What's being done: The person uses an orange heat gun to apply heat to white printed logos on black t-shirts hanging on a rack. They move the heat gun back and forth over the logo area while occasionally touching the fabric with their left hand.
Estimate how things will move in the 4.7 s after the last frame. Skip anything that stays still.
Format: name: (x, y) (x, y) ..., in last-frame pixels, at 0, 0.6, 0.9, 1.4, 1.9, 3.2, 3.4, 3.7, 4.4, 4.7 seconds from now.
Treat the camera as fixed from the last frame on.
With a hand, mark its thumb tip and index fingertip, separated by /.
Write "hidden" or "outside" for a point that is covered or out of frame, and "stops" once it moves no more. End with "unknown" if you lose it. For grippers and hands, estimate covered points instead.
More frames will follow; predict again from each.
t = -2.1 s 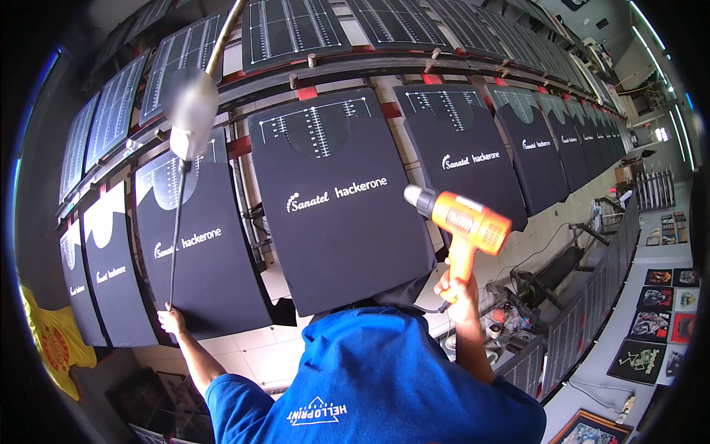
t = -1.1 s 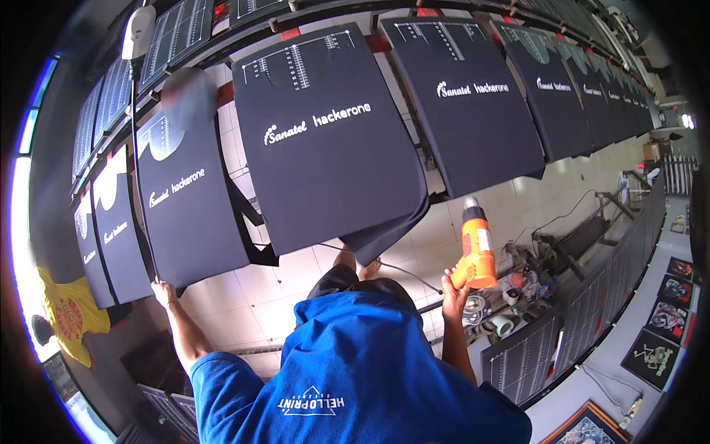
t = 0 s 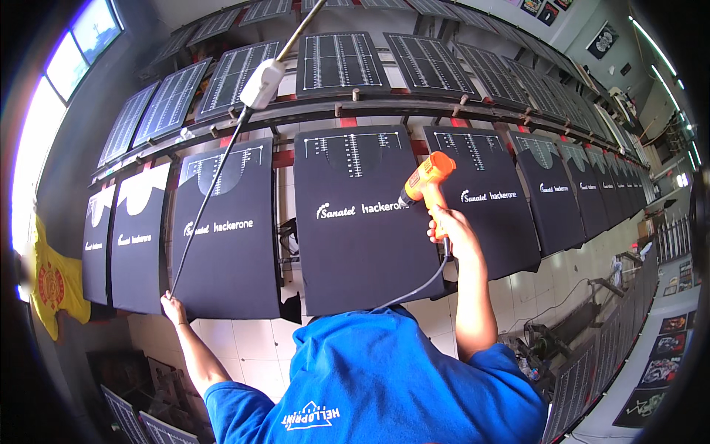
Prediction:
orange heat gun: (429, 181) (428, 183) (428, 184) (428, 185) (420, 184) (402, 184) (399, 183) (396, 177) (386, 185) (387, 187)
black power cord with white socket: (209, 194) (217, 192) (215, 194) (223, 193) (233, 202) (247, 183) stops
left hand: (166, 289)/(166, 293) (174, 287)/(170, 294) (179, 287)/(168, 293) (182, 287)/(168, 292) (183, 287)/(169, 292) (209, 282)/(194, 285) (219, 279)/(205, 280) (229, 277)/(213, 276) unknown
right hand: (436, 205)/(431, 214) (435, 212)/(432, 221) (431, 213)/(430, 222) (435, 215)/(433, 224) (424, 217)/(424, 225) (413, 217)/(413, 226) (408, 217)/(409, 227) (402, 208)/(402, 218) (393, 219)/(395, 229) (395, 220)/(397, 229)

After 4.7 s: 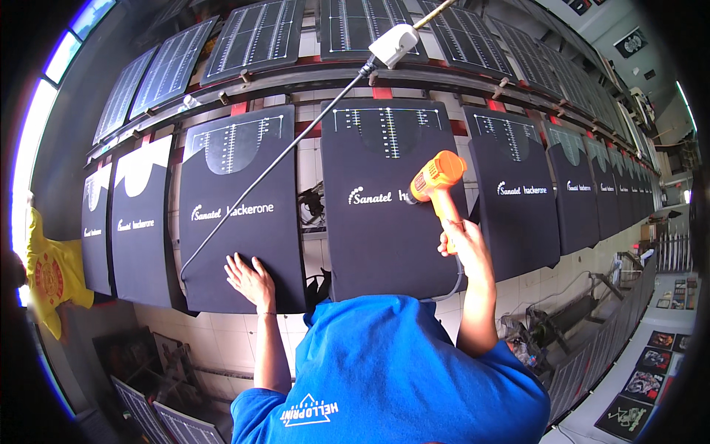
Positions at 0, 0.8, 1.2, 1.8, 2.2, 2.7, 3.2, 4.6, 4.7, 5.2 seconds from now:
orange heat gun: (437, 180) (421, 176) (422, 171) (408, 175) (408, 180) (400, 177) (394, 176) (367, 175) (365, 176) (361, 179)
black power cord with white socket: (271, 168) (271, 168) (271, 168) (271, 168) (271, 168) (271, 168) (271, 168) (284, 177) (285, 176) (279, 168)
right hand: (445, 220)/(443, 227) (432, 216)/(430, 224) (430, 212)/(429, 219) (422, 215)/(421, 222) (424, 221)/(423, 229) (415, 220)/(413, 226) (405, 221)/(405, 227) (375, 217)/(378, 224) (374, 220)/(377, 226) (372, 223)/(376, 230)

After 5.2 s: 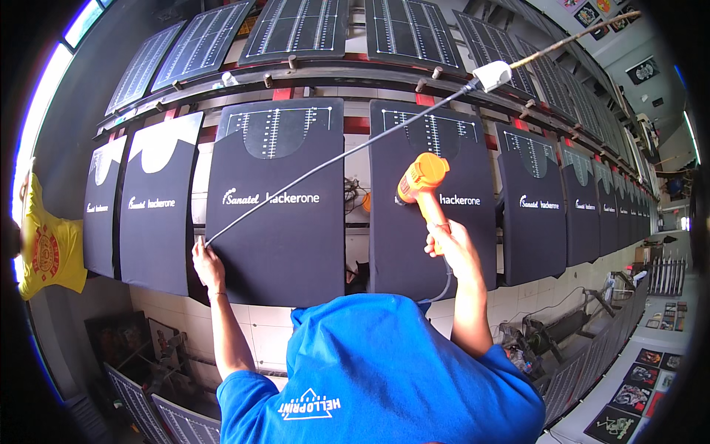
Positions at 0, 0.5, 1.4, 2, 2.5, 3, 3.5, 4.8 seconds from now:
orange heat gun: (422, 181) (432, 173) (422, 175) (420, 183) (453, 186) (394, 206) (314, 173) (321, 183)
black power cord with white socket: (335, 160) (328, 158) (324, 157) (332, 165) (304, 178) (153, 173) (131, 182) (140, 167)
left hand: (207, 247)/(200, 238) (207, 244)/(207, 248) (206, 244)/(207, 250) (209, 244)/(209, 248) (190, 288)/(189, 290) (135, 286)/(134, 287) (119, 274)/(119, 275) (149, 256)/(139, 256)
right hand: (431, 222)/(430, 229) (437, 210)/(435, 218) (431, 217)/(430, 225) (428, 226)/(428, 231) (455, 223)/(451, 230) (395, 250)/(391, 249) (311, 216)/(314, 227) (317, 226)/(322, 235)

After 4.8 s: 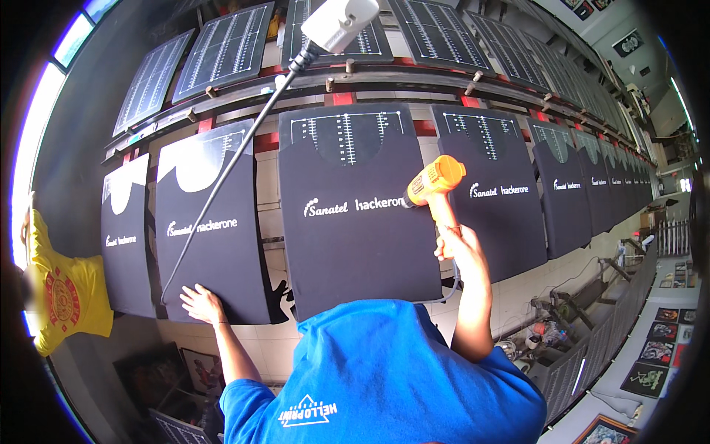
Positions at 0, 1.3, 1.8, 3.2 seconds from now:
orange heat gun: (436, 185) (413, 184) (405, 184) (388, 181)
right hand: (441, 225)/(440, 233) (421, 229)/(422, 235) (416, 229)/(419, 235) (403, 226)/(404, 231)

